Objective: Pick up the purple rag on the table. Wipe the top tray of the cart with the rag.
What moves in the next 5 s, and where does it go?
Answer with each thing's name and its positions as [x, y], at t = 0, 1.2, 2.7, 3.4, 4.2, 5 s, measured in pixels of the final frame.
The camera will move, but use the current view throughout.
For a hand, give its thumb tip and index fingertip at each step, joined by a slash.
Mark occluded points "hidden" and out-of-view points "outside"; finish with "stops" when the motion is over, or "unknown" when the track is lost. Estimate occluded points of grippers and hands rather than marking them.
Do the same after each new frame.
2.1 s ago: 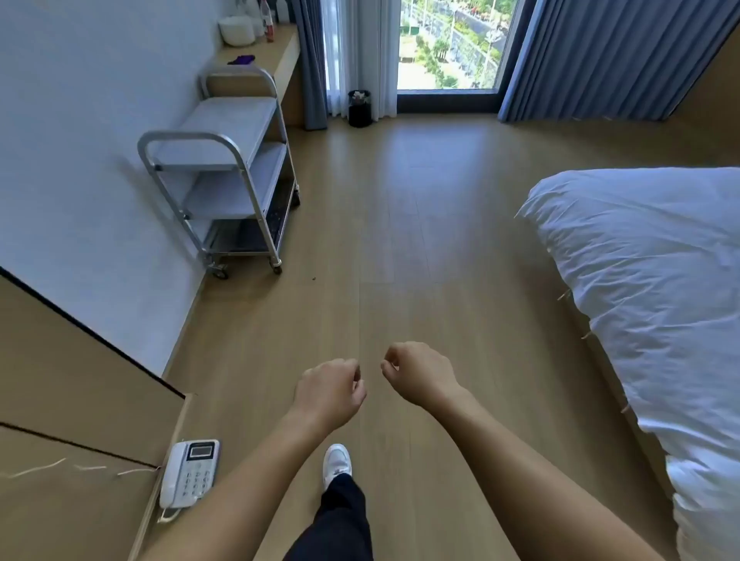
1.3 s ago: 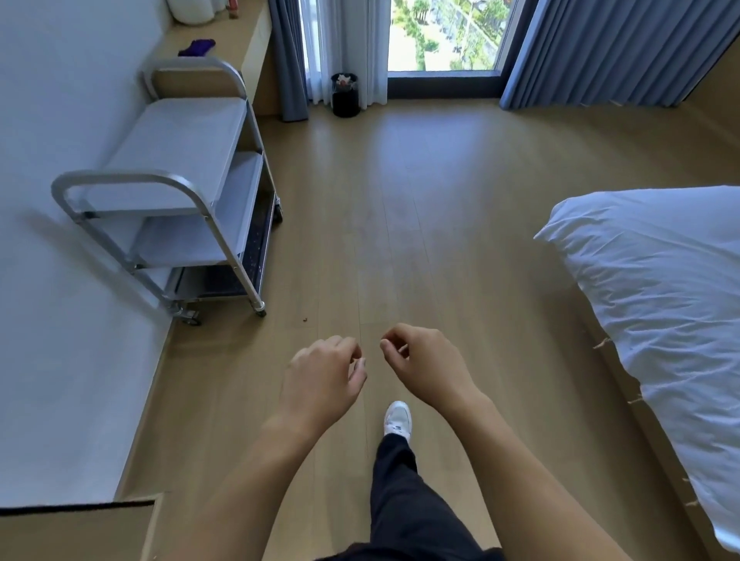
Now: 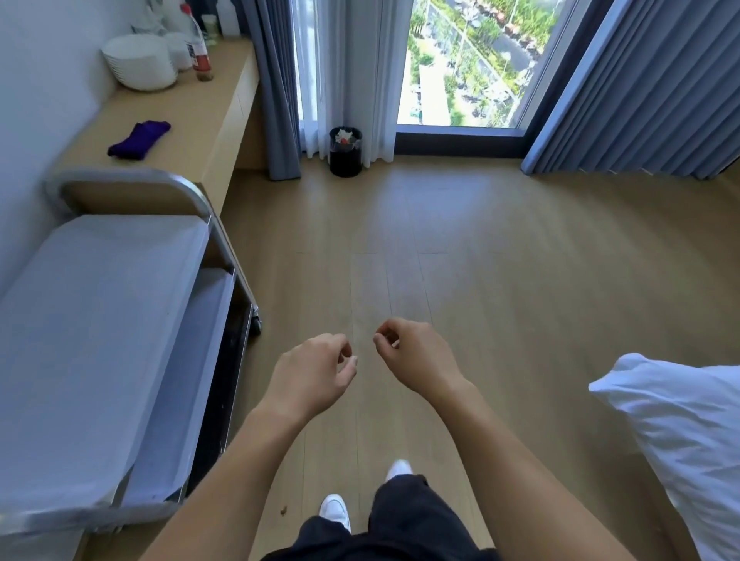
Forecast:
purple rag: [139, 140] [139, 140] [142, 138] [131, 129] [194, 233] [112, 373]
left hand: [356, 354]/[349, 357] [321, 126]/[317, 133] [140, 141]/[146, 149] [162, 143]/[169, 148] [233, 241]/[238, 246] [105, 385]/[111, 394]
right hand: [377, 335]/[377, 340] [335, 119]/[336, 126] [133, 150]/[120, 148] [133, 129]/[119, 130] [195, 232]/[180, 239] [105, 371]/[95, 375]

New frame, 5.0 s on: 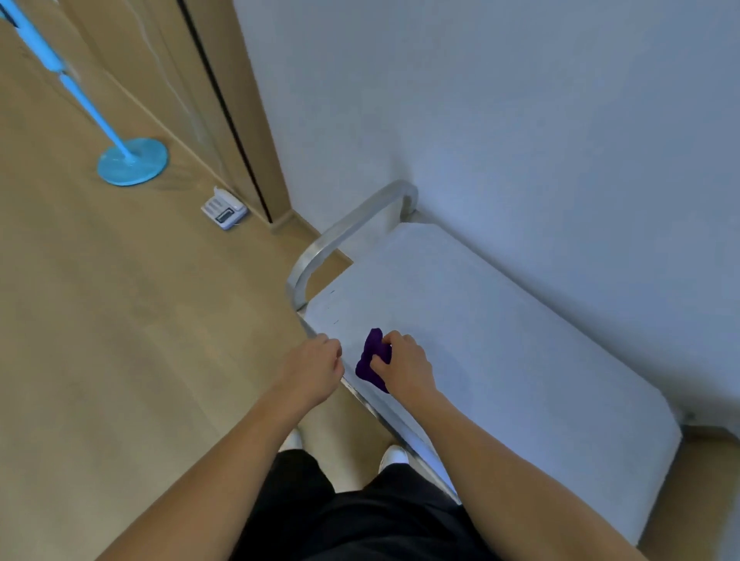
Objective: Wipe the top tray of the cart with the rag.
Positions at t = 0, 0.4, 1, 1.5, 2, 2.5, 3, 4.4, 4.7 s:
purple rag: [375, 359] [370, 327] [364, 283] [349, 305] [349, 290] [358, 268] [343, 312] [424, 237] [434, 230]
left hand: [341, 350]/[339, 350] [329, 323]/[334, 310] [307, 336]/[326, 309] [306, 337]/[327, 314] [306, 331]/[327, 311] [303, 332]/[325, 312] [308, 332]/[328, 312] [360, 316]/[373, 291] [360, 316]/[374, 288]
right hand: [376, 355]/[385, 347] [374, 338]/[390, 322] [359, 303]/[368, 284] [338, 321]/[354, 315] [344, 330]/[367, 304] [356, 302]/[375, 273] [340, 357]/[361, 328] [409, 256]/[420, 234] [416, 248]/[432, 232]

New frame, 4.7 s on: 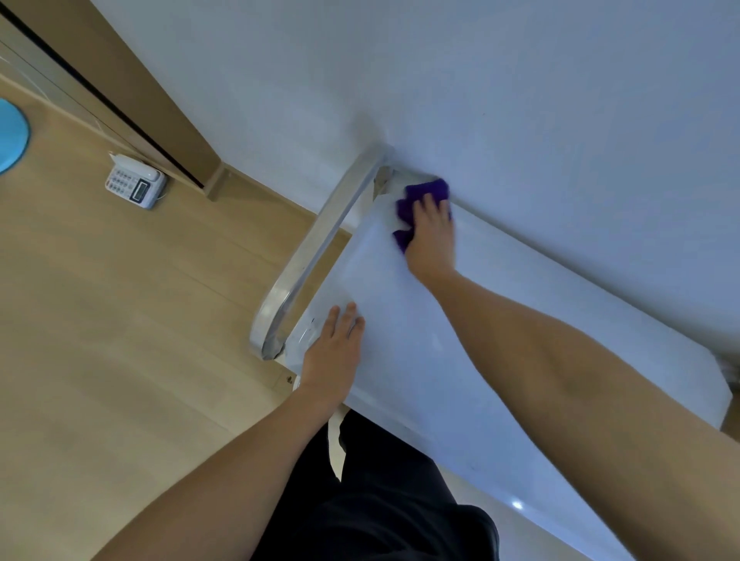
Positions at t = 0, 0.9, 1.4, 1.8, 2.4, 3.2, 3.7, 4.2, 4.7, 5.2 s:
purple rag: [422, 209] [402, 195] [358, 255] [323, 315] [372, 257] [479, 229] [471, 272] [405, 309] [472, 364] [395, 371]
left hand: [352, 348]/[360, 307] [347, 349]/[359, 309] [352, 353]/[358, 312] [316, 387]/[321, 354] [363, 354]/[365, 319] [393, 322]/[411, 291] [378, 333]/[389, 301] [347, 352]/[365, 319] [334, 374]/[357, 343] [350, 379]/[362, 355]
right hand: [401, 234]/[417, 204] [392, 218]/[397, 178] [362, 280]/[345, 245] [328, 343]/[304, 318] [372, 281]/[362, 245] [472, 252]/[479, 214] [457, 295]/[468, 266] [391, 332]/[401, 296] [452, 383]/[476, 352] [385, 395]/[396, 358]

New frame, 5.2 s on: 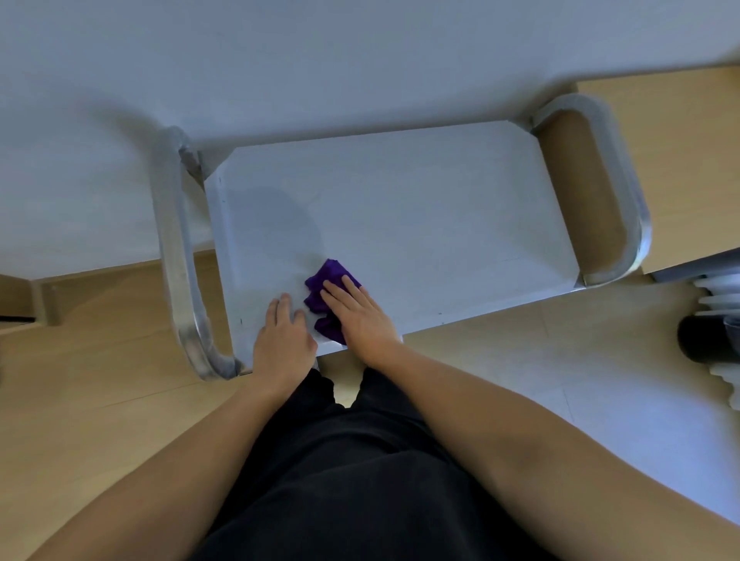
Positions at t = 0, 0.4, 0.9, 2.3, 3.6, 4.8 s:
purple rag: [333, 296] [398, 273] [522, 247] [525, 247] [325, 269] [455, 193]
left hand: [306, 331]/[300, 308] [374, 330]/[373, 308] [483, 320]/[483, 296] [429, 320]/[429, 304] [285, 350]/[287, 333] [424, 273]/[418, 256]
right hand: [341, 319]/[326, 286] [409, 296]/[393, 264] [528, 266]/[518, 239] [522, 269]/[522, 240] [330, 294]/[314, 259] [463, 215]/[451, 187]

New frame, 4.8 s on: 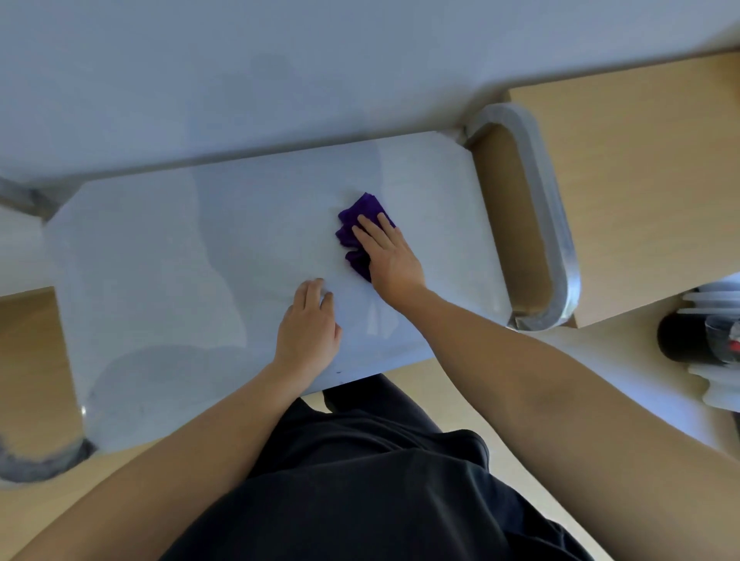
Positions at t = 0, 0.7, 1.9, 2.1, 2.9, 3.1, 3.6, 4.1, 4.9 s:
purple rag: [364, 230] [391, 231] [338, 243] [265, 262] [232, 254] [252, 244] [387, 200] [437, 157] [379, 145]
left hand: [324, 330]/[321, 307] [357, 318]/[353, 292] [247, 367]/[246, 337] [183, 396]/[182, 360] [156, 381]/[160, 348] [205, 352]/[209, 321] [340, 283]/[343, 249] [358, 256]/[365, 225] [358, 262]/[363, 226]
right hand: [375, 256]/[359, 224] [399, 261]/[382, 229] [325, 272]/[332, 233] [257, 292]/[257, 251] [238, 280]/[226, 246] [264, 272]/[245, 238] [394, 225]/[384, 191] [427, 180]/[437, 144] [378, 169]/[373, 132]

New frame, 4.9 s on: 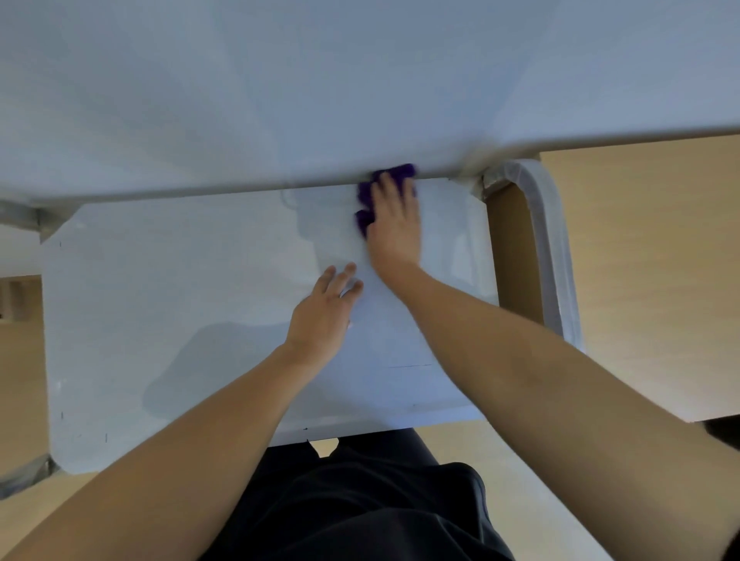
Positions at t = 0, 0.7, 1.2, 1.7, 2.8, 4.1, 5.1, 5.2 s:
purple rag: [386, 196] [420, 197] [301, 210] [76, 254] [123, 250] [474, 231] [492, 373] [493, 370]
left hand: [345, 318]/[356, 280] [272, 326]/[267, 292] [147, 352]/[128, 316] [112, 369]/[86, 329] [142, 367]/[130, 327] [381, 365]/[382, 323] stops
right hand: [382, 221]/[381, 181] [407, 221]/[418, 185] [291, 238]/[302, 200] [88, 285]/[70, 247] [141, 274]/[119, 246] [464, 250]/[488, 217] [477, 394]/[506, 369] [478, 392]/[509, 367]

